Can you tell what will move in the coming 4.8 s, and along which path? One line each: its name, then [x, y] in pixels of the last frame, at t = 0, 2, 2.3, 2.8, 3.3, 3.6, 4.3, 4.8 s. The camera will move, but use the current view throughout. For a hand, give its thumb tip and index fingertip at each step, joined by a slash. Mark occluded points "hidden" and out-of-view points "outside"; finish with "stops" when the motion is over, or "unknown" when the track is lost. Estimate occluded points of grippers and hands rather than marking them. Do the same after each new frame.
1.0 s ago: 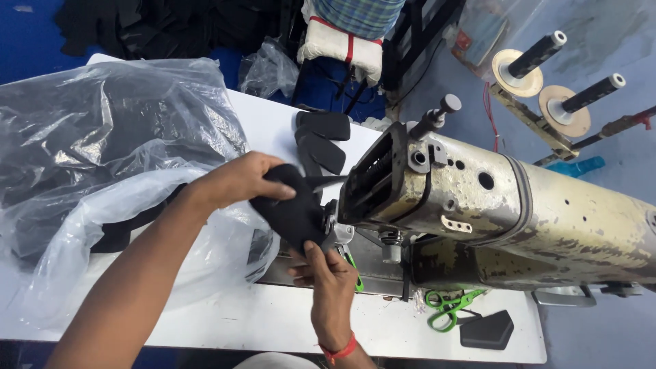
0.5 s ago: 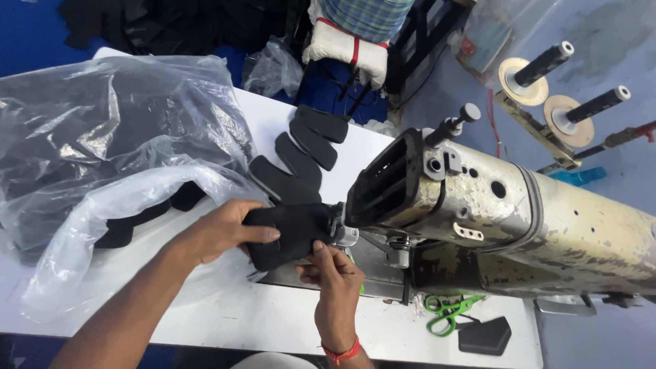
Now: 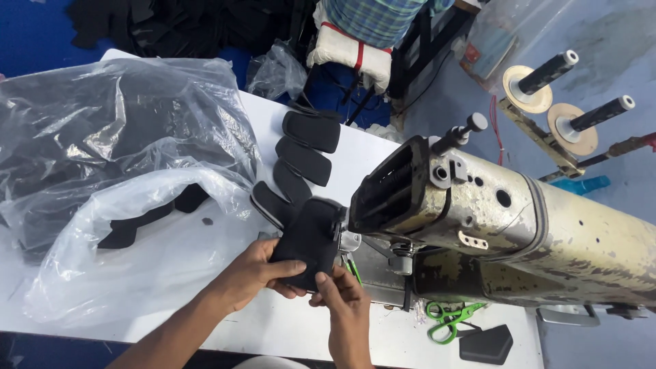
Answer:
black padded fabric piece: [309, 243] [318, 216] stops
black padded fabric piece: hidden [172, 254] [294, 268] [307, 290] [314, 272] [319, 256] [305, 246] [309, 213]
left hand: [302, 264]/[307, 259] [206, 263]/[224, 251] [298, 338]/[315, 322] [305, 287]/[312, 265] [313, 258]/[317, 243] [325, 235]/[327, 224] [321, 222]/[323, 213] [330, 198]/[333, 191]
right hand: [321, 275]/[317, 271] [301, 314]/[299, 318] [315, 288]/[303, 276] [330, 319]/[324, 287] [338, 299]/[336, 291] [343, 270]/[336, 274] [323, 269]/[311, 279] [316, 244]/[307, 251]

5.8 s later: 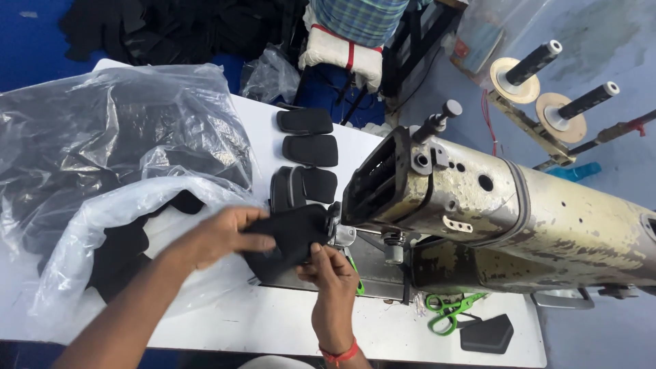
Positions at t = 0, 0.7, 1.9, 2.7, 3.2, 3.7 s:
black padded fabric piece: [287, 240] [309, 232] stops
large clear plastic bag of black pieces: [123, 187] [123, 187] [123, 187] [123, 187] [132, 202] [144, 214]
left hand: [273, 248]/[281, 233] [302, 245]/[305, 242] [292, 291]/[283, 290] [174, 273]/[173, 263] [35, 207]/[39, 202] [30, 203]/[30, 196]
right hand: [321, 248]/[311, 252] [324, 265]/[317, 271] [327, 337]/[328, 337] unknown

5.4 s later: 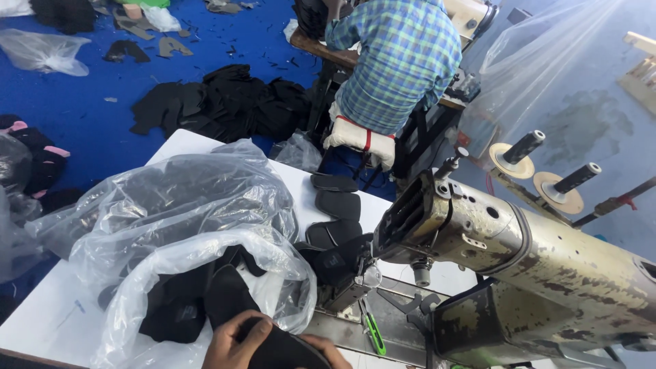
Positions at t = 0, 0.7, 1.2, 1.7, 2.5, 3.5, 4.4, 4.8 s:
black padded fabric piece: [282, 348] [276, 344] [328, 323] [344, 317] [343, 271] [339, 239] [327, 275] [335, 258]
left hand: [270, 325]/[271, 326] [269, 307]/[269, 330] [307, 307]/[317, 286] [334, 301]/[340, 291] [349, 248]/[345, 251] [348, 220]/[348, 218] [318, 290]/[320, 293] [329, 270]/[332, 274]
right hand: [309, 357]/[310, 335] [325, 362]/[324, 356] [375, 352]/[389, 311] [373, 345]/[368, 318] [356, 293]/[346, 297] [340, 267]/[327, 274] [352, 280]/[346, 276] [345, 296]/[342, 295]

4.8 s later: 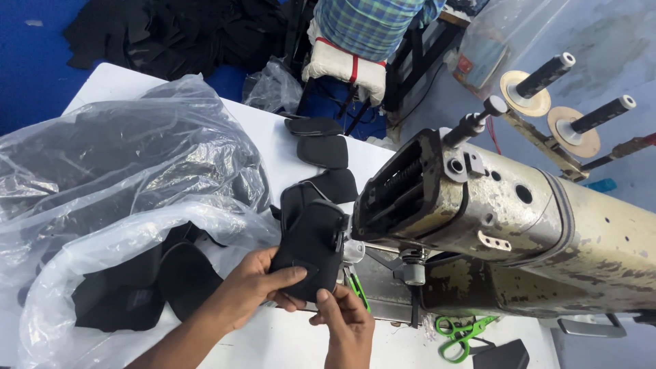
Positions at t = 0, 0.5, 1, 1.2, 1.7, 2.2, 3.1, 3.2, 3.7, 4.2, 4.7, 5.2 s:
black padded fabric piece: [310, 251] [310, 238] [326, 229] [326, 229] [326, 229] [326, 229] [326, 229] [326, 229] [326, 229] [326, 229] hidden hidden
black padded fabric piece: [190, 279] [190, 279] [203, 295] [200, 296] [292, 313] [300, 363] [313, 314] [316, 311] [324, 275] [320, 266] [315, 238] [299, 229]
left hand: [301, 271]/[307, 269] [305, 260]/[303, 247] [216, 284]/[200, 250] [197, 302]/[177, 258] outside [279, 368]/[291, 308] [306, 306]/[315, 282] [311, 301]/[320, 280] [326, 252]/[330, 246] [328, 238]/[326, 232] [332, 217]/[332, 208] [302, 216]/[304, 204]
right hand: [324, 291]/[321, 288] [325, 282]/[317, 287] [311, 325]/[306, 326] [309, 321]/[297, 316] [324, 324]/[301, 297] outside/[313, 348] [359, 342]/[333, 331] [352, 334]/[335, 333] [347, 289]/[335, 292] [338, 284]/[326, 288] [322, 268]/[307, 274] [331, 265]/[317, 271]

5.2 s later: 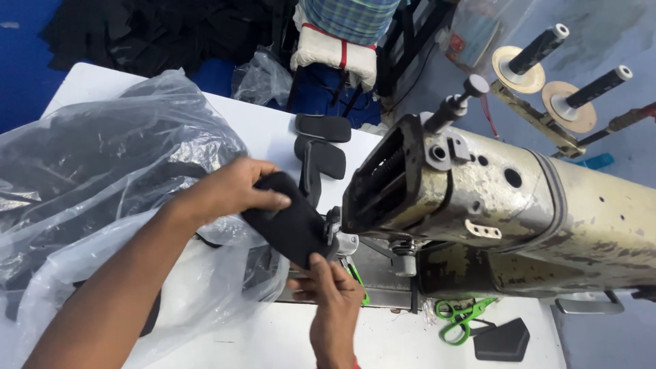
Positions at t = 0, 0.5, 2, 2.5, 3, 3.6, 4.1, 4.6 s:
black padded fabric piece: [287, 219] [281, 249] [316, 216] [316, 216] [316, 216] [316, 216] hidden hidden
black padded fabric piece: hidden hidden [127, 284] [168, 287] [301, 294] [313, 258] [310, 252] [305, 226]
left hand: [288, 206]/[290, 194] [266, 256]/[274, 239] [181, 267]/[162, 249] [150, 319]/[140, 280] [274, 299]/[287, 278] [313, 234]/[316, 232] [317, 223]/[318, 219] [321, 203]/[325, 197]
right hand: [320, 256]/[306, 262] [318, 255]/[309, 258] [294, 315]/[292, 316] [296, 321]/[294, 313] [323, 319]/[327, 300] [339, 267]/[330, 270] [329, 264]/[318, 273] [310, 254]/[296, 261]

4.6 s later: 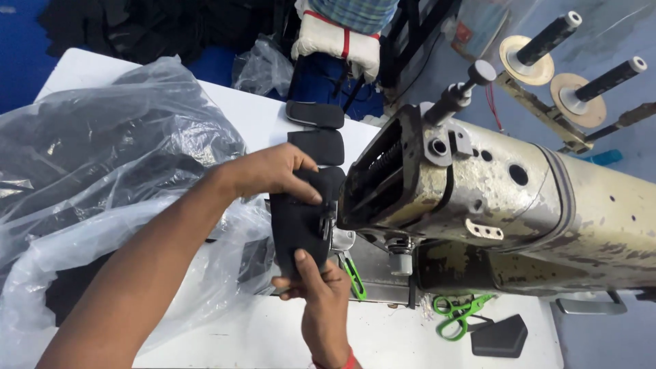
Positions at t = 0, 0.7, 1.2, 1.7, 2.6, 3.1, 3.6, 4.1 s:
black padded fabric piece: [301, 225] [283, 229] [294, 259] [302, 232] [317, 209] stops
black padded fabric piece: hidden hidden hidden hidden [109, 279] [110, 291] [279, 320] [286, 299]
left hand: [315, 203]/[320, 197] [269, 223]/[274, 207] [279, 282]/[288, 274] [287, 248]/[294, 248] [163, 254]/[157, 240] [140, 271]/[127, 259] [257, 332]/[272, 294] [273, 286]/[285, 267]
right hand: [304, 255]/[290, 262] [319, 252]/[305, 266] [320, 265]/[316, 257] [318, 270]/[310, 273] [291, 310]/[288, 312] [291, 317]/[288, 318] [309, 332]/[312, 294] [351, 318]/[329, 301]

